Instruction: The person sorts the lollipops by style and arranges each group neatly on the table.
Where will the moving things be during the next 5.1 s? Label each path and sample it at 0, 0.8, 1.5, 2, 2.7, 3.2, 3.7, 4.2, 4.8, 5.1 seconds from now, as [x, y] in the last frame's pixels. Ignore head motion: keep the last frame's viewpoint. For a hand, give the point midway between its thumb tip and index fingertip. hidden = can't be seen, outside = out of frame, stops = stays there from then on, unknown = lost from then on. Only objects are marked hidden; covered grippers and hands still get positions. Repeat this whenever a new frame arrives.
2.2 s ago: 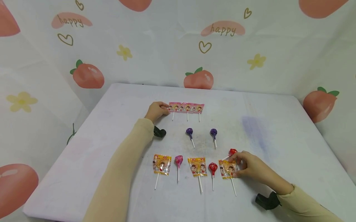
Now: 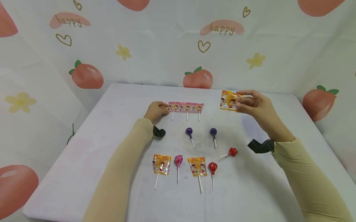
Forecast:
flat lollipop in orange wrapper: [230, 102] [215, 103] [210, 109] stops
right hand: [236, 99] [219, 101] [214, 106] [213, 107] [212, 108] [214, 106] [209, 105] [192, 148] [191, 165] [190, 167]

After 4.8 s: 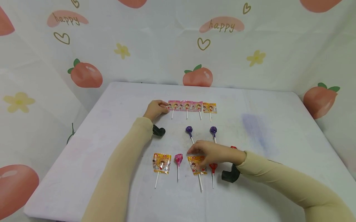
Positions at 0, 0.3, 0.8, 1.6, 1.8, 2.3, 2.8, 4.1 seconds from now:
flat lollipop in orange wrapper: [197, 165] [197, 165] [197, 165] [198, 149] [197, 146] [204, 129] [225, 95] [223, 108]
right hand: [191, 164] [190, 166] [191, 167] [190, 149] [191, 146] [202, 125] [224, 90] [224, 104]

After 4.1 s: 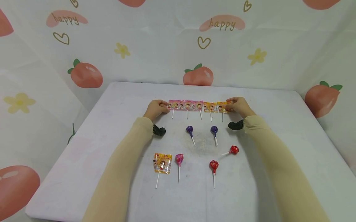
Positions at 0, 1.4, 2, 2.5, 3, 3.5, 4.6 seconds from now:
right hand: [224, 104] [224, 105] [224, 93] [207, 96] [173, 135] [162, 154] [160, 162]

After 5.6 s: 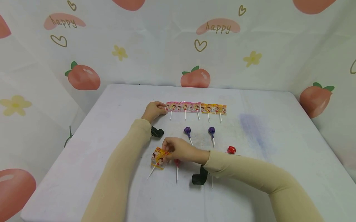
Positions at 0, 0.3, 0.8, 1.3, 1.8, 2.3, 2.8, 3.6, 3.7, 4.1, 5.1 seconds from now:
flat lollipop in orange wrapper: [160, 158] [162, 153] [178, 130] [209, 99] [225, 100] [234, 106] [233, 110] stops
left hand: [165, 109] [164, 109] [164, 109] [165, 110] [164, 109] [164, 109] [164, 109] [164, 110] [164, 109] [164, 106] [188, 131]
right hand: [161, 156] [163, 152] [178, 127] [209, 96] [226, 95] [235, 102] [235, 106] stops

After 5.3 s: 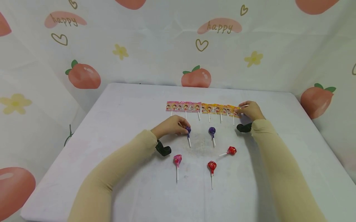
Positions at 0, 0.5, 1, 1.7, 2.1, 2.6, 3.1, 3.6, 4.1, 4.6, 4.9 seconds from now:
purple round lollipop: [212, 132] [212, 132] [212, 132] [212, 132] [212, 132] [211, 133] [208, 129] [189, 127] [188, 132] stops
right hand: [237, 108] [237, 109] [237, 108] [224, 103] [211, 124] [209, 133] [207, 128] [188, 126] [188, 130] stops

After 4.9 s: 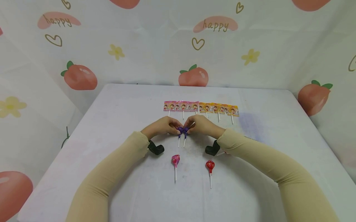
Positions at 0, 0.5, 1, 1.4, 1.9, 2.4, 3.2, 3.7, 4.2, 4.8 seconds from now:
red round lollipop: [229, 150] [229, 150] [229, 150] [229, 150] [229, 150] [229, 150] [230, 149] [222, 133] [203, 125] [195, 130]
right hand: [185, 130] [185, 130] [185, 129] [193, 114] [214, 111] [223, 137] [227, 151] [220, 135] [201, 126] [192, 130]

